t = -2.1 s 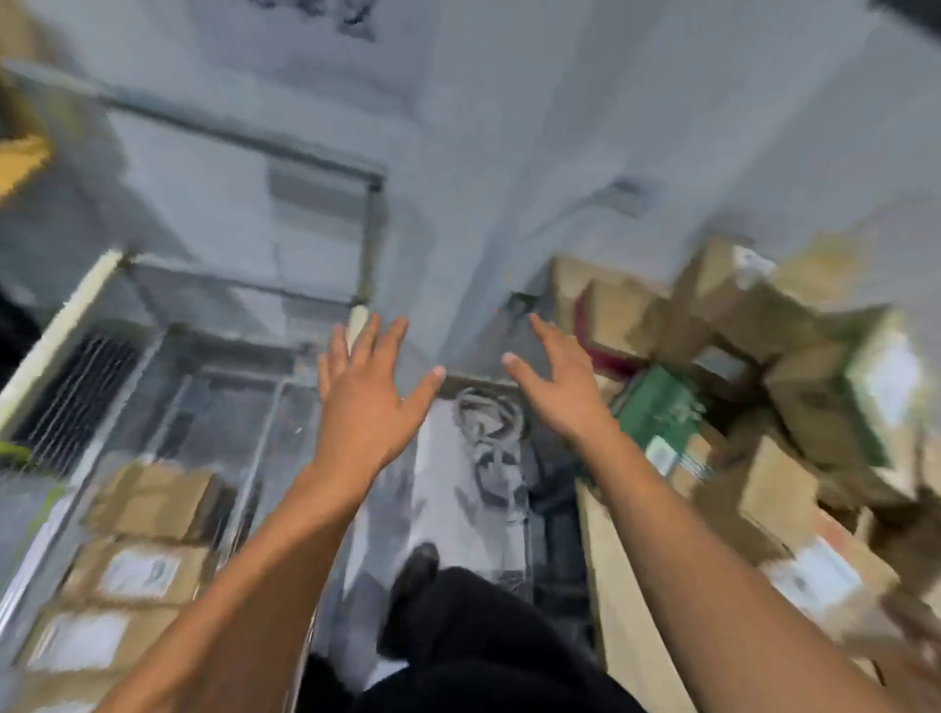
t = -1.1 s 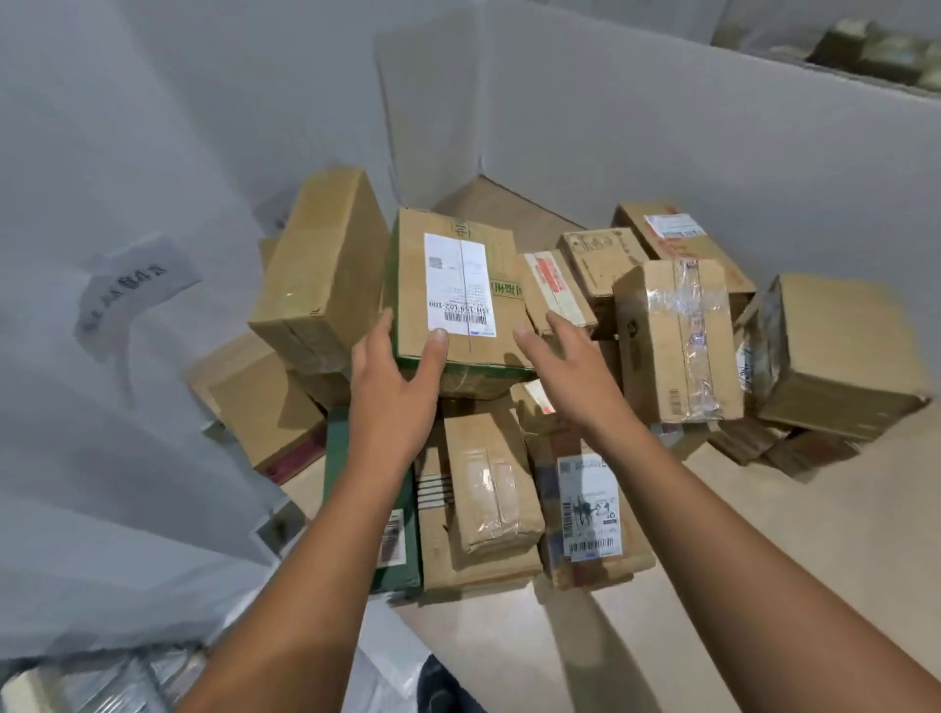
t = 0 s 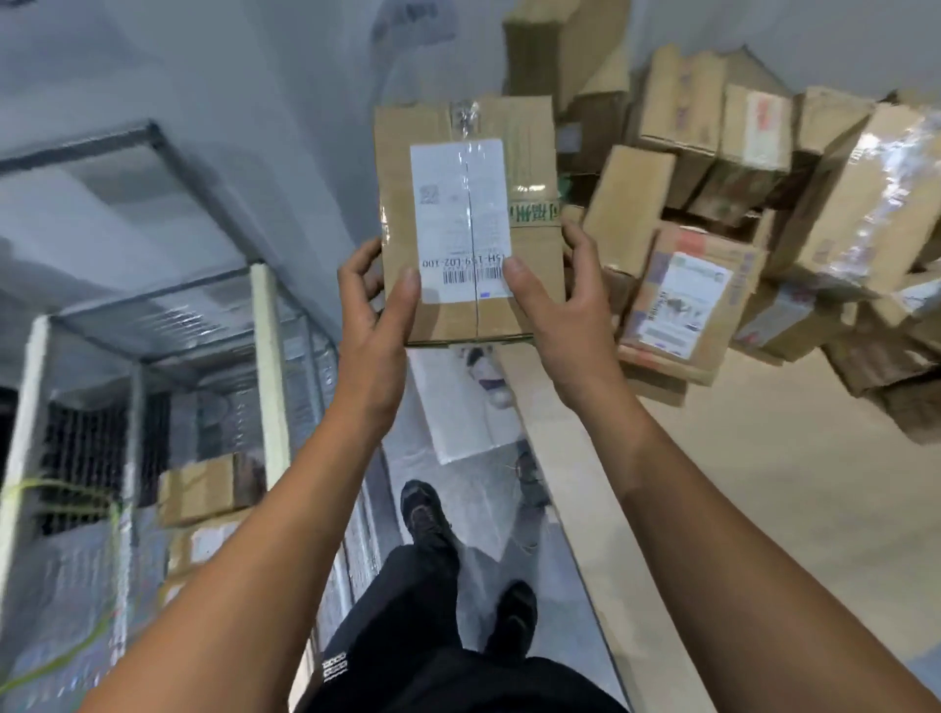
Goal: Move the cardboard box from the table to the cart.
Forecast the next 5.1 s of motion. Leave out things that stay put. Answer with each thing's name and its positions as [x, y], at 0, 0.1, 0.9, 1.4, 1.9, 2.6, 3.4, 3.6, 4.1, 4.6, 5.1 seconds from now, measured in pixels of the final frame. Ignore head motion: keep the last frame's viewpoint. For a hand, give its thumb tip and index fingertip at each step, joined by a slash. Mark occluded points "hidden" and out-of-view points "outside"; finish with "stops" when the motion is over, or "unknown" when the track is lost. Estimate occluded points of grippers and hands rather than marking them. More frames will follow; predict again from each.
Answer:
cardboard box with green print and white label: [469, 221] [393, 246] [69, 358] [135, 372] [203, 436] [202, 444] stops
long plain cardboard box: [566, 44] [566, 44] [566, 44] [566, 44] [566, 44] [566, 44] [566, 44] [566, 44] [566, 44] [566, 44] [572, 9]
left hand: [416, 264]/[384, 241] [342, 281]/[313, 264] [48, 374]/[12, 386] [136, 382]/[122, 410] [199, 451]/[175, 470] [202, 449]/[171, 464] [80, 268]/[52, 265] [159, 190]/[146, 183] [498, 137]/[469, 107] outside [564, 5]/outside
right hand: [503, 259]/[547, 217] [421, 276]/[469, 219] [63, 339]/[65, 317] [131, 351]/[127, 339] [219, 417]/[215, 416] [182, 425]/[203, 411] [94, 225]/[117, 195] [201, 156]/[230, 121] [595, 122]/[641, 98] outside outside/[639, 12]

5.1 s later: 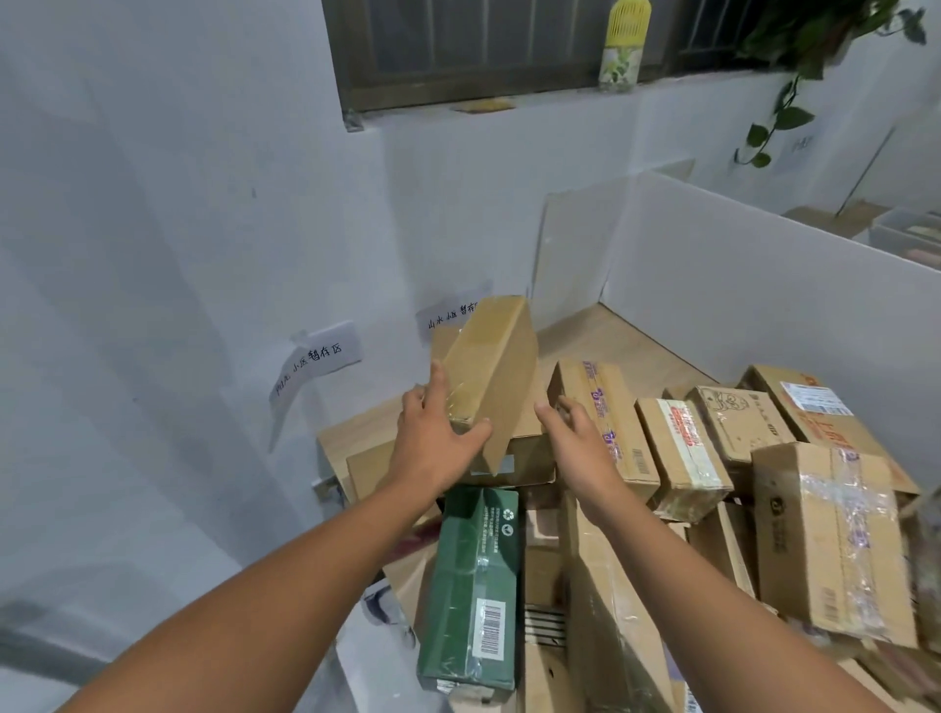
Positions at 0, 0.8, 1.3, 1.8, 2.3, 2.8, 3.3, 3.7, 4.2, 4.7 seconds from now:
long plain cardboard box: [487, 376] outside outside outside outside stops
left hand: [494, 418]/[433, 356] outside unknown
right hand: [539, 396]/[557, 388] outside unknown

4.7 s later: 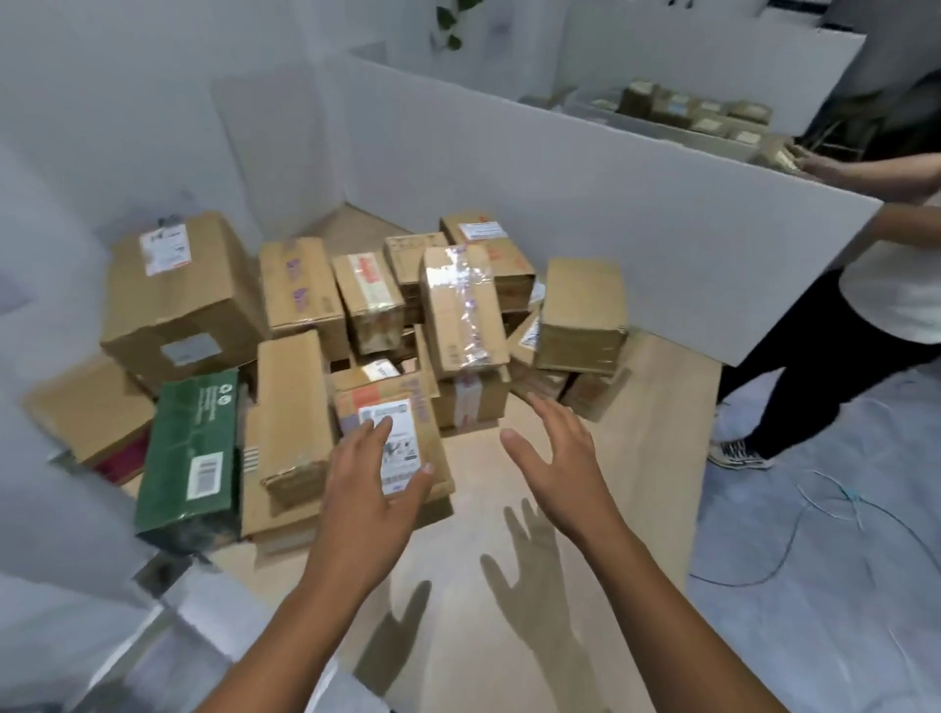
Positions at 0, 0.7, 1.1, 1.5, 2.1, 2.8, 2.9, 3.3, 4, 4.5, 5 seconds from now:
wide plain cardboard box: [582, 313] [582, 313] [590, 318] [512, 483] hidden outside outside outside outside outside outside
left hand: [423, 461]/[384, 414] [584, 306]/[544, 285] [590, 346]/[560, 337] [570, 548]/[512, 549] unknown
right hand: [506, 429]/[526, 389] [656, 316]/[662, 315] [643, 325]/[636, 330] [586, 504]/[567, 451] unknown

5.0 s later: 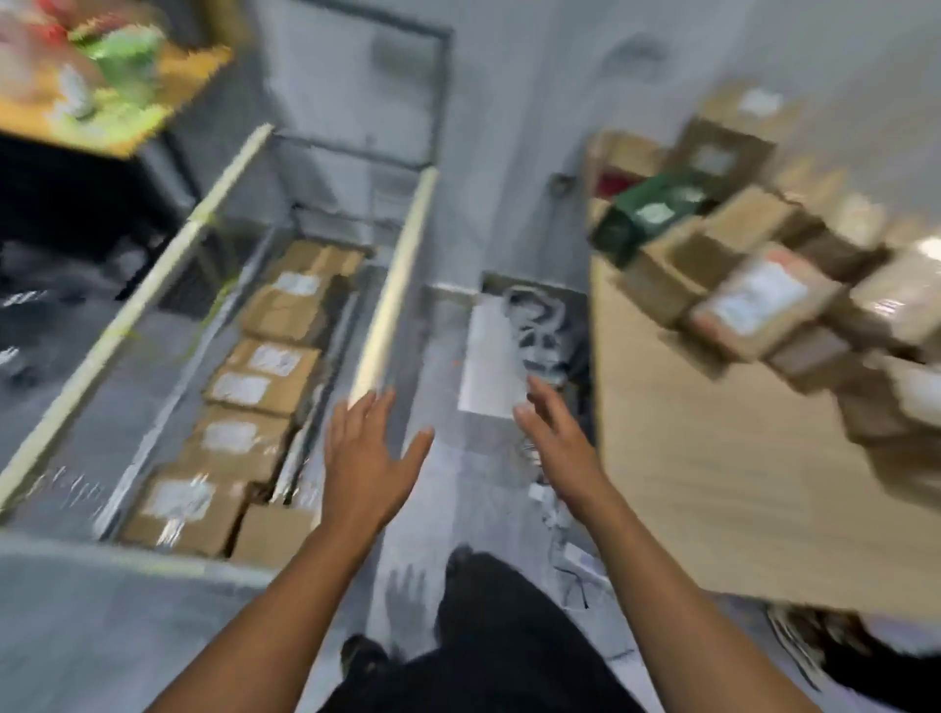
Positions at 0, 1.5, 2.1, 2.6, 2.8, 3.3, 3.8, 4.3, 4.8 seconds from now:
cardboard box with black handwriting on its label: [900, 397] [900, 397] [921, 410] outside outside [726, 558] [428, 453] [246, 427] [284, 445]
left hand: [428, 426]/[389, 393] outside/[916, 398] outside/[916, 384] outside outside/[939, 400] [717, 586]/[641, 572] [431, 512]/[369, 512] [244, 445]/[197, 451] [247, 461]/[220, 484]
right hand: [515, 404]/[527, 375] outside outside outside outside [884, 551]/[827, 464] [450, 463]/[448, 380] [239, 409]/[248, 366] [277, 434]/[273, 409]

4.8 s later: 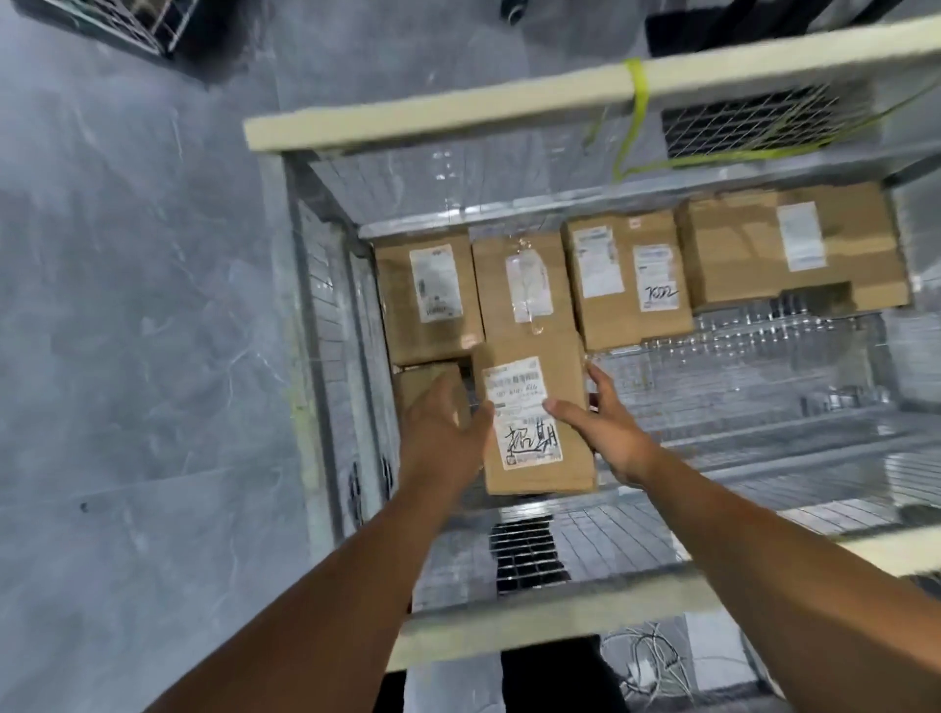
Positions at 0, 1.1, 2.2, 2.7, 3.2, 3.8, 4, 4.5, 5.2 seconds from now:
cardboard box with black handwriting on its label: [534, 416] [521, 443] stops
left hand: [489, 400]/[447, 368] [514, 426]/[489, 376] unknown

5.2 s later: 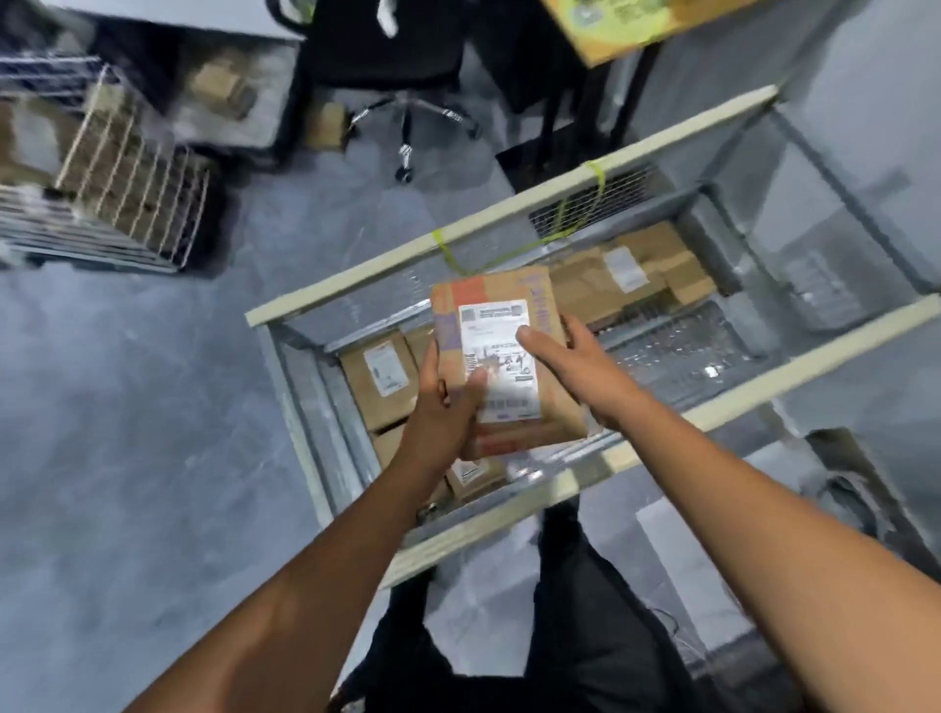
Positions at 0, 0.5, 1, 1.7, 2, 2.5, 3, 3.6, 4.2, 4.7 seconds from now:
cardboard box with orange and purple tape: [506, 360] [523, 385] [505, 421] [509, 426] [516, 431] [516, 431] [516, 431] hidden hidden hidden
left hand: [493, 367]/[454, 340] [472, 400]/[446, 397] [489, 414]/[476, 397] [496, 422]/[480, 398] [501, 424]/[481, 400] [513, 407]/[491, 387] [750, 712]/[763, 596] outside outside outside
right hand: [512, 330]/[544, 309] [524, 376]/[533, 357] [516, 430]/[519, 396] [502, 399]/[514, 409] [512, 389]/[528, 377] [539, 372]/[566, 353] outside outside outside outside

